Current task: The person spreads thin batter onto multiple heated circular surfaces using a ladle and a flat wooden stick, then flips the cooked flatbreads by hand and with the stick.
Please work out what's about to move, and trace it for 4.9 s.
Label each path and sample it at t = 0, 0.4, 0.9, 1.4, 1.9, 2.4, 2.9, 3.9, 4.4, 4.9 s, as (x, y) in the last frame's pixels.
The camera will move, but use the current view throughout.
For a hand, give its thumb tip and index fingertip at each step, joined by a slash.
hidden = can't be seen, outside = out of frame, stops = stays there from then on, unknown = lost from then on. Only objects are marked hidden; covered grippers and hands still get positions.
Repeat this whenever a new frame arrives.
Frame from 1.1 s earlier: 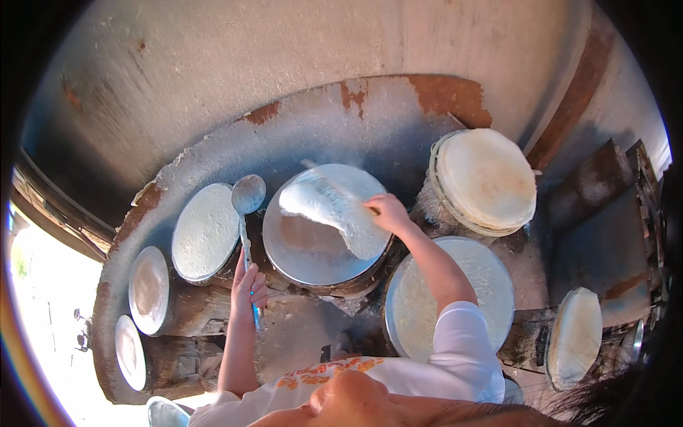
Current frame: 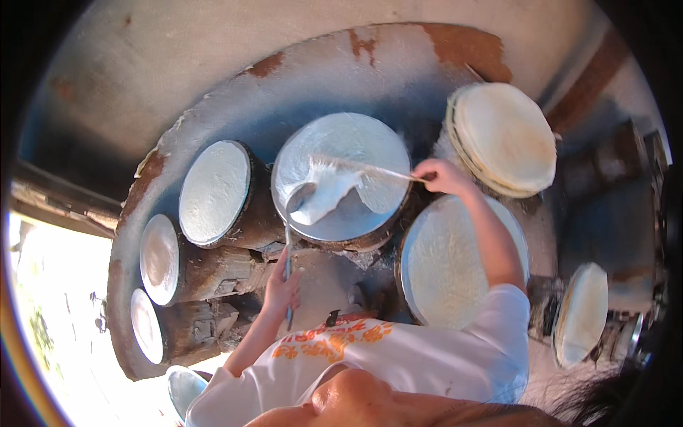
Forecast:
metal ladle: (288, 230) (299, 215) (189, 219) (211, 220) (259, 198) (280, 200) (198, 254) (149, 262) (144, 256) (144, 268)
flat wooden spreading stick: (374, 170) (375, 212) (307, 238) (322, 229) (351, 235) (370, 243) (348, 192) (187, 264) (161, 254) (162, 254)
left hand: (297, 280)/(286, 256) (303, 261)/(293, 234) (194, 256)/(199, 234) (216, 256)/(220, 231) (251, 209)/(245, 218) (282, 209)/(276, 216) (192, 260)/(187, 279) (149, 271)/(151, 259) (154, 273)/(146, 261) (153, 287)/(147, 275)
right hand: (423, 189)/(409, 179) (413, 236)/(403, 225) (302, 252)/(310, 241) (342, 267)/(347, 253) (361, 267)/(366, 256) (358, 283)/(360, 272) (343, 255)/(351, 244) (195, 288)/(191, 275) (183, 277)/(176, 268) (180, 273)/(175, 266)

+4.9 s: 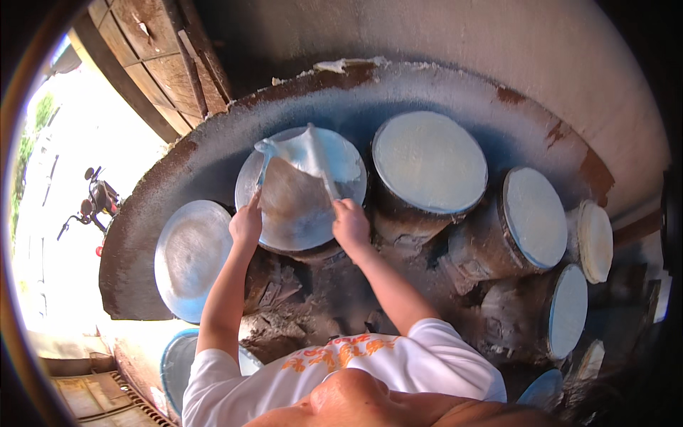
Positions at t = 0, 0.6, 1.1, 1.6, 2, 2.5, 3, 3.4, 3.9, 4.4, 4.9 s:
metal ladle: (261, 177) (240, 219) (259, 221) (307, 216) (239, 240) (246, 195) (164, 265) (144, 314) (183, 297) (300, 202) (300, 195)
flat wooden spreading stick: (326, 176) (285, 163) (296, 162) (281, 173) (275, 192) (326, 170) (248, 245) (297, 246) (343, 238) (350, 195) (363, 188)
left hand: (260, 209)/(259, 189) (260, 254)/(248, 231) (276, 260)/(266, 241) (339, 253)/(314, 239) (262, 272)/(256, 254) (258, 236)/(281, 253) (193, 331)/(207, 305) (200, 371)/(170, 332) (234, 341)/(198, 308) (310, 238)/(296, 212) (292, 199)/(288, 217)
right hand: (343, 216)/(339, 202) (318, 191)/(309, 185) (333, 167)/(323, 165) (329, 161)/(315, 162) (324, 165)/(308, 167) (367, 165)/(353, 165) (263, 259)/(264, 252) (295, 262)/(300, 256) (348, 251)/(346, 242) (373, 231)/(369, 222) (390, 220)/(387, 212)

